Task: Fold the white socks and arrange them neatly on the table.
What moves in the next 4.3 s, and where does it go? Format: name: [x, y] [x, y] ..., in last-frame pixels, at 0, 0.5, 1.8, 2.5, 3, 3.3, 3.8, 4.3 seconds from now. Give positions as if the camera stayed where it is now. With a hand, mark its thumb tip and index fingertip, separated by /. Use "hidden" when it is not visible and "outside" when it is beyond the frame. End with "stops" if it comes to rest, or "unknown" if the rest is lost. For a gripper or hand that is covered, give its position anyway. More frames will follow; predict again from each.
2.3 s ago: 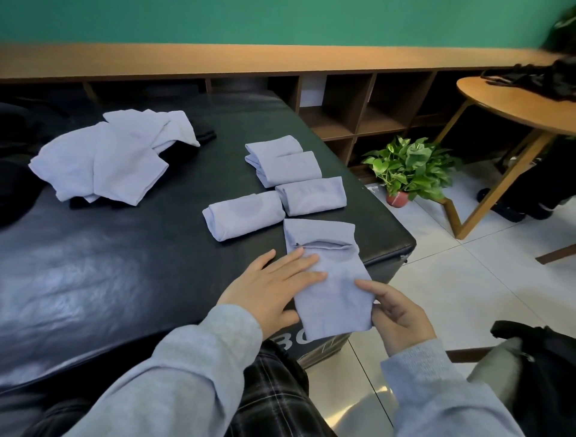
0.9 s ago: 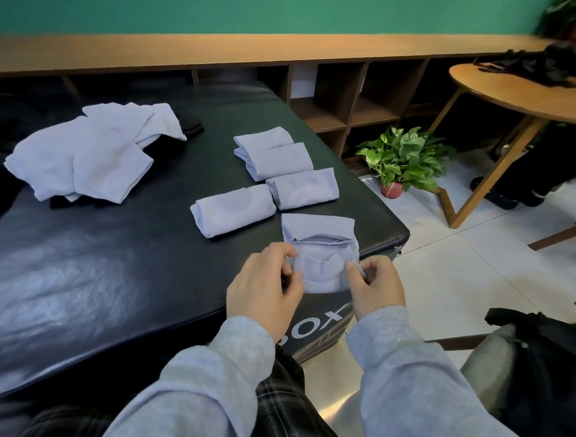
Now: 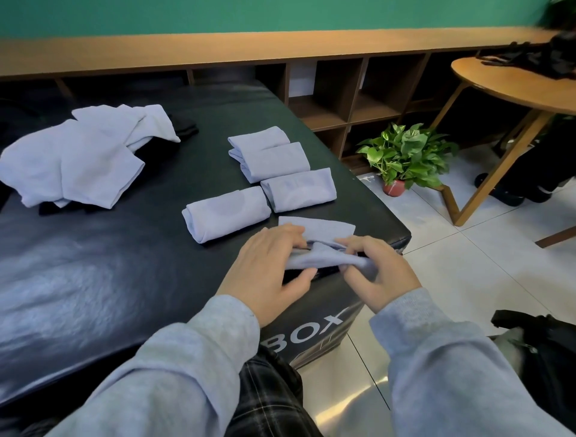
white sock: [320, 245] [314, 231] [331, 222] [345, 249] [315, 244] [313, 244] [314, 246] [320, 248]
left hand: [313, 268]/[304, 248] [290, 217]/[274, 200] [323, 247]/[303, 214] [328, 275]/[332, 249] [311, 273]/[307, 258] [318, 272]/[324, 228] [312, 263]/[310, 222] [300, 250]/[310, 217]
right hand: [339, 264]/[338, 262] [341, 209]/[349, 231] [337, 242]/[348, 218] [361, 266]/[382, 224] [322, 255]/[337, 217] [324, 245]/[316, 219] [332, 246]/[334, 202] [346, 257]/[357, 233]

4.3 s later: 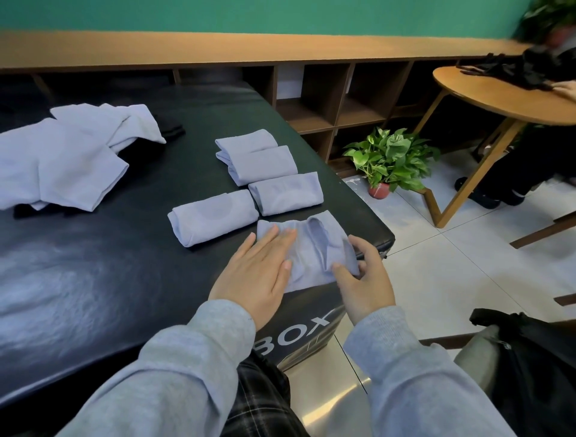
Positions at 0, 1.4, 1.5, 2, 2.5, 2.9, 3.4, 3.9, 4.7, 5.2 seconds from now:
white sock: [308, 251] [281, 246] [276, 246] [275, 250] [278, 249] [277, 254] [302, 235] [301, 207] stops
left hand: [287, 254]/[297, 221] [265, 217]/[261, 214] [260, 215]/[255, 215] [258, 230]/[265, 225] [259, 235]/[271, 219] [265, 241]/[270, 223] [255, 235]/[265, 226] [229, 237]/[243, 230] [123, 226]/[100, 191] [100, 205]/[82, 182]
right hand: [333, 260]/[343, 237] [282, 276]/[291, 243] [279, 277]/[280, 243] [279, 279]/[283, 243] [275, 283]/[265, 266] [285, 254]/[276, 250] [291, 243]/[316, 216] [278, 215]/[311, 191] [186, 243]/[193, 211] [182, 230]/[187, 200]

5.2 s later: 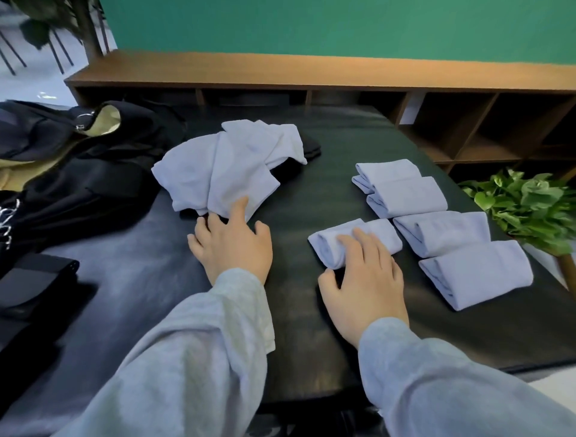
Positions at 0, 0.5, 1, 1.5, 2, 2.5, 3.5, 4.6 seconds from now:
white sock: [239, 177] [241, 181] [222, 220] [196, 273] [232, 288] [237, 288] [234, 284] [240, 280]
left hand: [254, 221]/[241, 196] [236, 239]/[240, 210] [237, 282]/[247, 256] [225, 332]/[237, 322] [236, 362]/[230, 309] [240, 361]/[252, 329] [227, 347]/[242, 315] [198, 304]/[184, 279]
right hand: [332, 266]/[337, 233] [333, 264]/[339, 232] [319, 298]/[313, 255] [281, 331]/[262, 282] [285, 338]/[304, 351] [284, 335]/[278, 328] [274, 331]/[276, 330] [282, 293]/[287, 301]

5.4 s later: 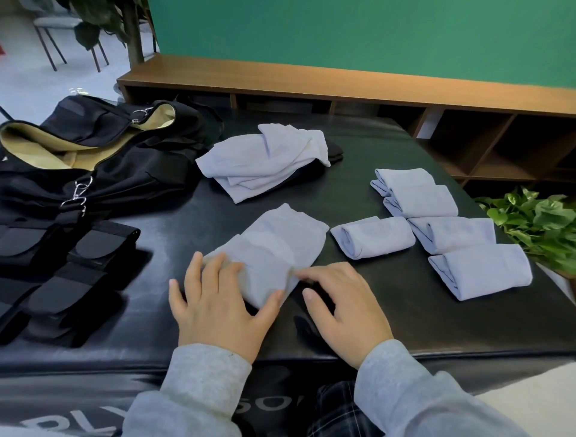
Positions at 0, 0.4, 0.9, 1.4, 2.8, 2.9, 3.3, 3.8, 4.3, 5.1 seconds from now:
white sock: [267, 255] [249, 257] [247, 250] [251, 253] [266, 266] [269, 262] [271, 254] [274, 258] [275, 256] [280, 268]
left hand: [275, 292]/[241, 274] [209, 302]/[243, 274] [254, 287]/[251, 292] [257, 295]/[248, 290] [255, 289]/[256, 290] [257, 292]/[262, 290] [251, 269]/[246, 257] [245, 253]/[234, 258] [271, 296]/[280, 273] [248, 258]/[237, 236]
right hand: [307, 288]/[291, 272] [312, 275]/[310, 250] [301, 284]/[299, 261] [304, 287]/[304, 237] [309, 297]/[296, 282] [301, 289]/[298, 289] [304, 275]/[305, 277] [313, 262]/[320, 280] [306, 286]/[291, 260] [301, 278]/[308, 267]

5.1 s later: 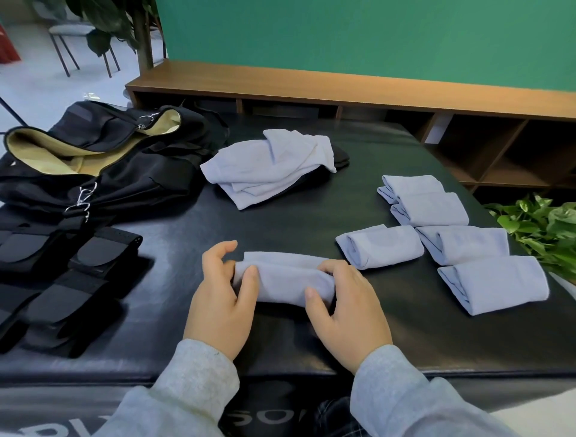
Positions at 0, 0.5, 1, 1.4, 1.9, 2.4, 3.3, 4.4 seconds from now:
white sock: [284, 278] [290, 282] [288, 283] [289, 285] [288, 279] [285, 275] [293, 280] [313, 294]
left hand: [250, 268]/[239, 245] [266, 276]/[265, 264] [259, 301]/[271, 284] [253, 305]/[269, 297] [259, 298]/[271, 291] [250, 254]/[247, 253] [268, 262]/[259, 276] [290, 283]/[292, 288]
right hand: [305, 290]/[312, 278] [312, 289]/[317, 288] [314, 293]/[318, 295] [313, 289]/[315, 294] [313, 290]/[314, 287] [316, 261]/[323, 252] [320, 278]/[319, 279] [320, 284]/[332, 259]

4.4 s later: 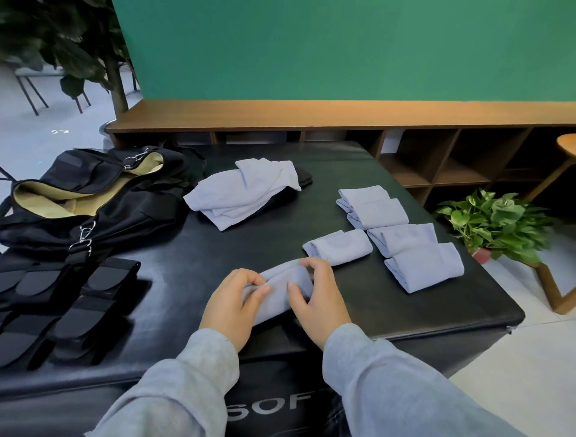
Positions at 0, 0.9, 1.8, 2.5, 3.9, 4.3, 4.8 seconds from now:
white sock: [280, 288] [368, 204] [364, 190] stops
white sock: [237, 191] [237, 191] [237, 191] [237, 191] [231, 194] [248, 228] [252, 260]
left hand: [264, 285]/[265, 288] [356, 198]/[360, 197] [337, 195]/[347, 185] [233, 225]/[227, 208] [215, 225]/[212, 205] [231, 289]/[247, 280] [245, 309]/[262, 282]
right hand: [289, 283]/[296, 262] [386, 202]/[379, 194] [380, 191]/[374, 179] [290, 255]/[285, 241] [273, 277]/[268, 279] [274, 274]/[271, 258] [257, 306]/[266, 295]

